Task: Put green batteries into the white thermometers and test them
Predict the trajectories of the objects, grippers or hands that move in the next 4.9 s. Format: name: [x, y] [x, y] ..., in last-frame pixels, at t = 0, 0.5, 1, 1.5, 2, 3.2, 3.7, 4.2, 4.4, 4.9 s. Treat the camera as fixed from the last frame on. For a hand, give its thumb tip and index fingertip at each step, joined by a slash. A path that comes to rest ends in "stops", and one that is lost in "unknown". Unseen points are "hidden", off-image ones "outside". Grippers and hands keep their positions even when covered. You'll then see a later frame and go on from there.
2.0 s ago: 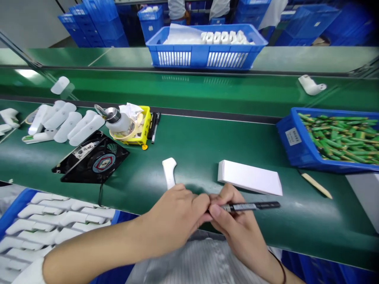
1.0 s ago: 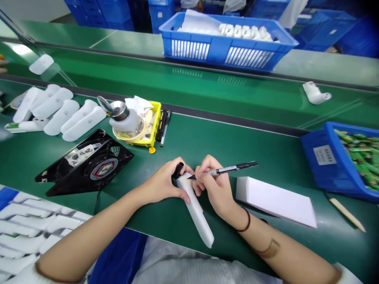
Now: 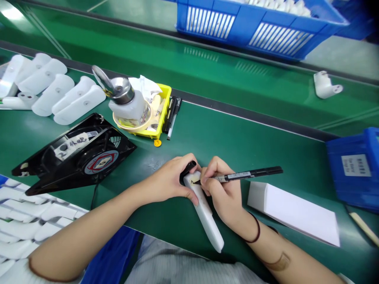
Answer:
black marker pen: [240, 175] [241, 175] [243, 176] [243, 174] [251, 179] hidden hidden hidden hidden hidden
white thermometer: [204, 211] [203, 212] [203, 212] [203, 212] [202, 211] [183, 167] [222, 150] [273, 127] [368, 48] [302, 7]
right hand: [204, 178]/[211, 182] [203, 177]/[212, 181] [204, 175]/[212, 179] [204, 174]/[213, 180] [211, 169]/[217, 175] unknown

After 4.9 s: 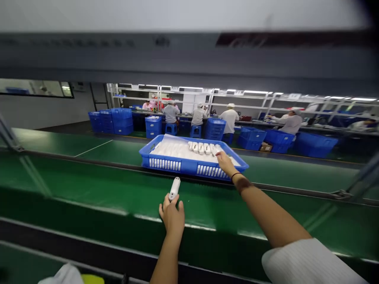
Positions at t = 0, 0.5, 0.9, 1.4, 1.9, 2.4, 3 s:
white thermometer: [175, 189] [162, 190] [174, 197] outside hidden hidden hidden
left hand: [178, 202]/[178, 196] [166, 194]/[163, 188] [172, 200]/[164, 195] outside/[205, 228] unknown
right hand: [214, 154]/[215, 154] [222, 191]/[219, 182] outside outside unknown

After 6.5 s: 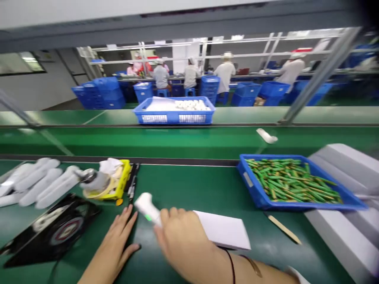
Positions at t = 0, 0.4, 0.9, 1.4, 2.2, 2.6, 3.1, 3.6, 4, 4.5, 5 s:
white thermometer: [150, 211] [135, 195] hidden hidden [144, 203] [148, 207] [145, 177] [141, 183] stops
white thermometer: [267, 136] [267, 136] [267, 136] [267, 136] [267, 136] [267, 136] [267, 136] [267, 136] [225, 132] [223, 128] [184, 155]
right hand: [156, 231]/[162, 229] [142, 201]/[144, 201] [115, 180]/[109, 183] [124, 190]/[117, 191] [138, 180]/[129, 183] [142, 186]/[143, 182] [233, 155]/[229, 156] [261, 171]/[260, 166] [276, 169]/[267, 167] [283, 163]/[278, 165] [280, 146]/[273, 147]

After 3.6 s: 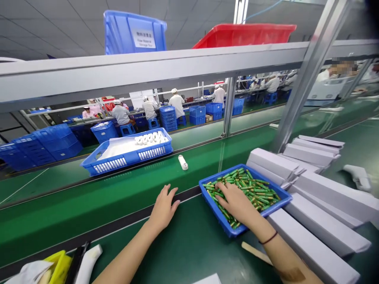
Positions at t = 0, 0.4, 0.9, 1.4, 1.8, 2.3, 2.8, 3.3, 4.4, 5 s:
white thermometer: [183, 163] [181, 161] [163, 172] [86, 264] [84, 255] [68, 271] [69, 259] [82, 249] [68, 239] outside
green battery: hidden hidden hidden [211, 190] [198, 201] [177, 219] [107, 257] [120, 251] hidden hidden
left hand: [178, 200]/[177, 188] [190, 169]/[186, 165] [163, 179]/[155, 170] [86, 205]/[98, 191] [88, 204]/[100, 195] [90, 202]/[101, 197] [81, 205]/[94, 196] [77, 207]/[87, 196] [115, 199]/[124, 179] [115, 215]/[141, 202]
right hand: [218, 195]/[216, 188] [226, 188]/[220, 188] [226, 183]/[227, 184] [209, 180]/[207, 180] [223, 204]/[220, 204] [178, 220]/[173, 207] [118, 278]/outside [130, 245]/[129, 245] [141, 219]/[143, 208] [130, 231]/[130, 239]

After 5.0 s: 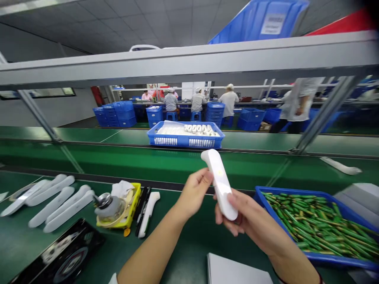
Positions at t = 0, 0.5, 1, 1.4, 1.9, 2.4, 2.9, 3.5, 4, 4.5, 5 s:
black marker pen: [142, 213] [142, 213] [141, 208] [176, 249] [194, 263] [206, 223] [195, 230] [189, 222] stops
black pen cap: hidden hidden hidden [163, 259] outside [159, 213] [164, 223] stops
white thermometer: [149, 213] [146, 217] [148, 241] [148, 241] [148, 241] [159, 239] [174, 261] [175, 258] stops
white thermometer: [220, 183] [201, 180] [180, 182] stops
white cardboard box: [238, 271] [238, 271] [235, 273] [249, 244] stops
left hand: [216, 175]/[225, 176] [138, 248]/[152, 239] [139, 230]/[138, 224] [152, 261]/[159, 263] outside [166, 227]/[169, 202] [177, 251]/[168, 229] [175, 255]/[161, 231] stops
right hand: [224, 192]/[212, 199] [215, 194]/[212, 184] outside/[202, 270] [182, 273]/[183, 256] [178, 271]/[187, 283] [191, 217]/[196, 217] [182, 226]/[186, 224] [177, 228]/[183, 228] stops

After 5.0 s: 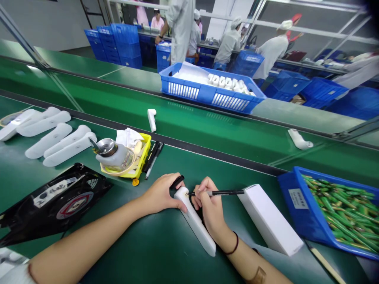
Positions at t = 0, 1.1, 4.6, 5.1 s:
left hand: [192, 213]/[175, 189] [183, 184]/[186, 187] unknown
right hand: [196, 192]/[203, 193] [205, 181]/[204, 185] unknown

